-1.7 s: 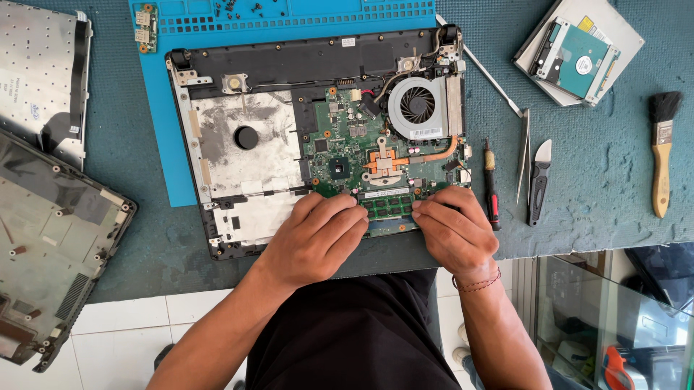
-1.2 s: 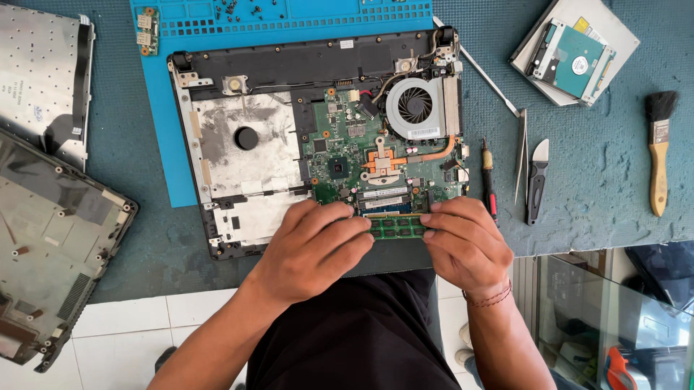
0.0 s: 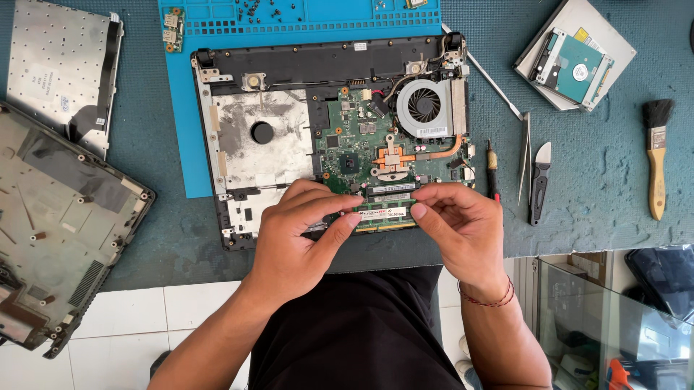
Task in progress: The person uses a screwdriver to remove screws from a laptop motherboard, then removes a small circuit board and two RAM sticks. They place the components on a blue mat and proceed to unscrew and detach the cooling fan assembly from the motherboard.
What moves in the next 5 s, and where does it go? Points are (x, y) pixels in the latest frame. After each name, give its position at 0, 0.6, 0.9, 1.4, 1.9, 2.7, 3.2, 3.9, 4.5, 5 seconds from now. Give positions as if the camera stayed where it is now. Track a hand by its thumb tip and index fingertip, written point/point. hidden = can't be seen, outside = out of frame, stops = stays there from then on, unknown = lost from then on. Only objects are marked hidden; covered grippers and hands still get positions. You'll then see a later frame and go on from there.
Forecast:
green RAM stick: (384, 216) (384, 215) (385, 216) (380, 214) (378, 212) (361, 223) (281, 217) (45, 230) (64, 107) (71, 89)
left hand: (357, 216)/(359, 200) (352, 211)/(359, 199) (354, 210)/(361, 199) (348, 207)/(355, 197) (348, 210)/(353, 196) (329, 238)/(335, 246) (253, 238)/(266, 241) (39, 252)/(50, 261) (81, 212)/(61, 202) (114, 149)/(53, 123)
right hand: (414, 206)/(416, 195) (413, 206)/(415, 195) (414, 208)/(416, 197) (410, 207)/(414, 196) (407, 203)/(409, 192) (390, 233)/(390, 233) (311, 216)/(315, 215) (74, 210)/(75, 217) (89, 95)/(87, 98) (90, 75)/(94, 80)

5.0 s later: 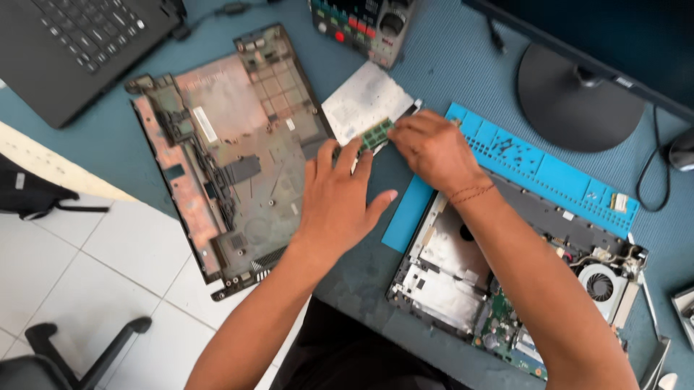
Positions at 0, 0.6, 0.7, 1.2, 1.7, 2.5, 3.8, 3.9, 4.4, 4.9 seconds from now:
left hand: (392, 194)/(366, 155) (408, 205)/(389, 170) (438, 239)/(430, 209) (533, 360)/(539, 343) (541, 358)/(534, 346) (530, 350)/(528, 326) (525, 350)/(537, 345) (534, 353)/(539, 347) (532, 356)/(537, 358) (536, 363)/(534, 366)
right hand: (394, 135)/(392, 139) (429, 147)/(422, 146) (477, 190)/(471, 188) (588, 363)/(594, 364) (581, 377)/(591, 378) (567, 368)/(571, 369) (574, 379)/(578, 371) (569, 379)/(584, 376) (582, 379)/(583, 388) (577, 381)/(575, 389)

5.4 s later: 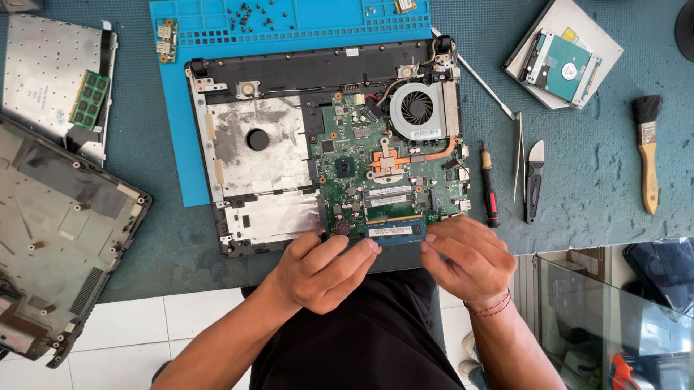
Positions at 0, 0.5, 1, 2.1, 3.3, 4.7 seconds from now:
blue RAM stick: (395, 231) (404, 214) (376, 232) (361, 249) (303, 240) (60, 82)
left hand: (373, 245)/(371, 256) (373, 249)/(353, 216) (378, 258)/(367, 213) (342, 236)/(360, 249) (308, 249)/(297, 222) (53, 113)/(57, 131)
right hand: (422, 238)/(424, 240) (429, 213)/(440, 206) (384, 214)/(389, 194) (382, 245)/(372, 247) (321, 236)/(321, 225) (81, 55)/(71, 51)

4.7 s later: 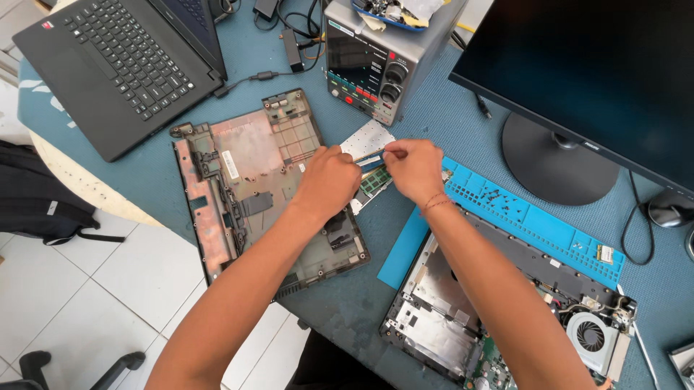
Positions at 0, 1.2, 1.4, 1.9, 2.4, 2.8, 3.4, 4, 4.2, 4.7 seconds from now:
left hand: (357, 175)/(349, 183) (473, 299)/(468, 301) (459, 309)/(454, 283) (441, 308)/(433, 273) (450, 306)/(445, 275) (450, 305)/(446, 276) (451, 306)/(447, 278) (454, 306)/(448, 279) (459, 310)/(453, 283) (515, 341)/(517, 321)
right hand: (389, 155)/(385, 150) (644, 333)/(651, 343) outside outside outside outside outside outside outside outside

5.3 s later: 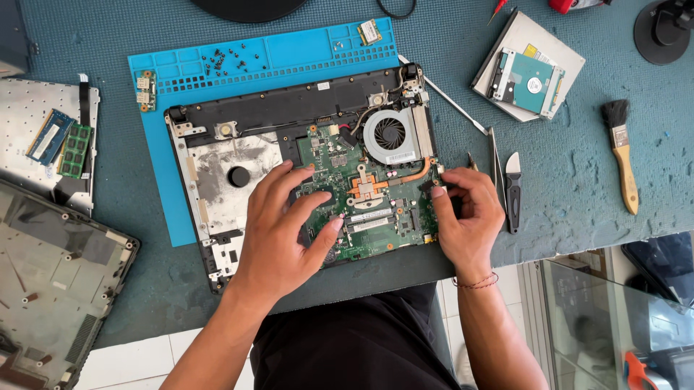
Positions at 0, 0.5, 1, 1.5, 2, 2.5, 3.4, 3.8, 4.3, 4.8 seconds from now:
left hand: (337, 219)/(328, 197) (373, 207)/(364, 171) (352, 156)/(355, 161) (356, 151)/(360, 155) (360, 149)/(361, 151) (354, 141)/(358, 146) (366, 146)/(366, 139) (365, 146)/(364, 140) (359, 154)/(365, 147) (379, 167)/(373, 162)
right hand: (440, 186)/(444, 178) (438, 181)/(438, 177) (439, 180)/(438, 176) (437, 180)/(439, 168) (441, 179)/(438, 163) (439, 184)/(444, 180) (445, 181)/(445, 179) (448, 179)/(447, 178) (445, 184)/(445, 181) (436, 186)/(440, 183)

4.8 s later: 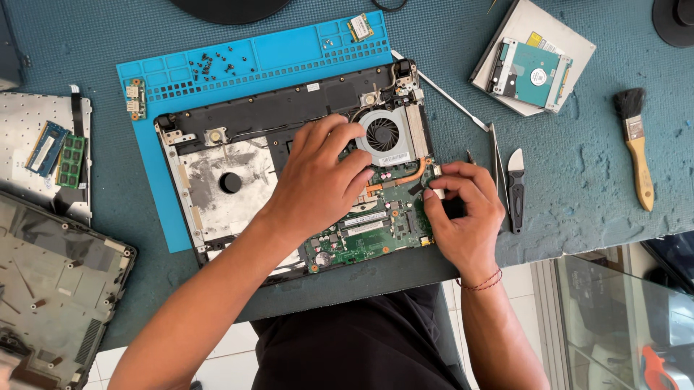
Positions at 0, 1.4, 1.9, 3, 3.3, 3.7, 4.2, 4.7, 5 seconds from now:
red and black screwdriver: (471, 158) (471, 158) (471, 158) (471, 158) (471, 158) (471, 158) (477, 163) (362, 135) (318, 102)
left hand: (370, 170)/(363, 165) (351, 146)/(344, 153) (355, 150)/(343, 163) (353, 187)/(345, 152) (370, 208)/(359, 165) (375, 211)/(355, 157) (380, 218)/(369, 169) (357, 174)/(337, 138) (356, 178)/(338, 140)
right hand: (430, 187)/(435, 184) (430, 186)/(431, 186) (435, 189)/(431, 187) (437, 188)/(440, 180) (441, 185)/(447, 179) (484, 196)/(497, 191) (486, 184)/(492, 188) (390, 151)/(402, 145) (370, 103)/(388, 90)

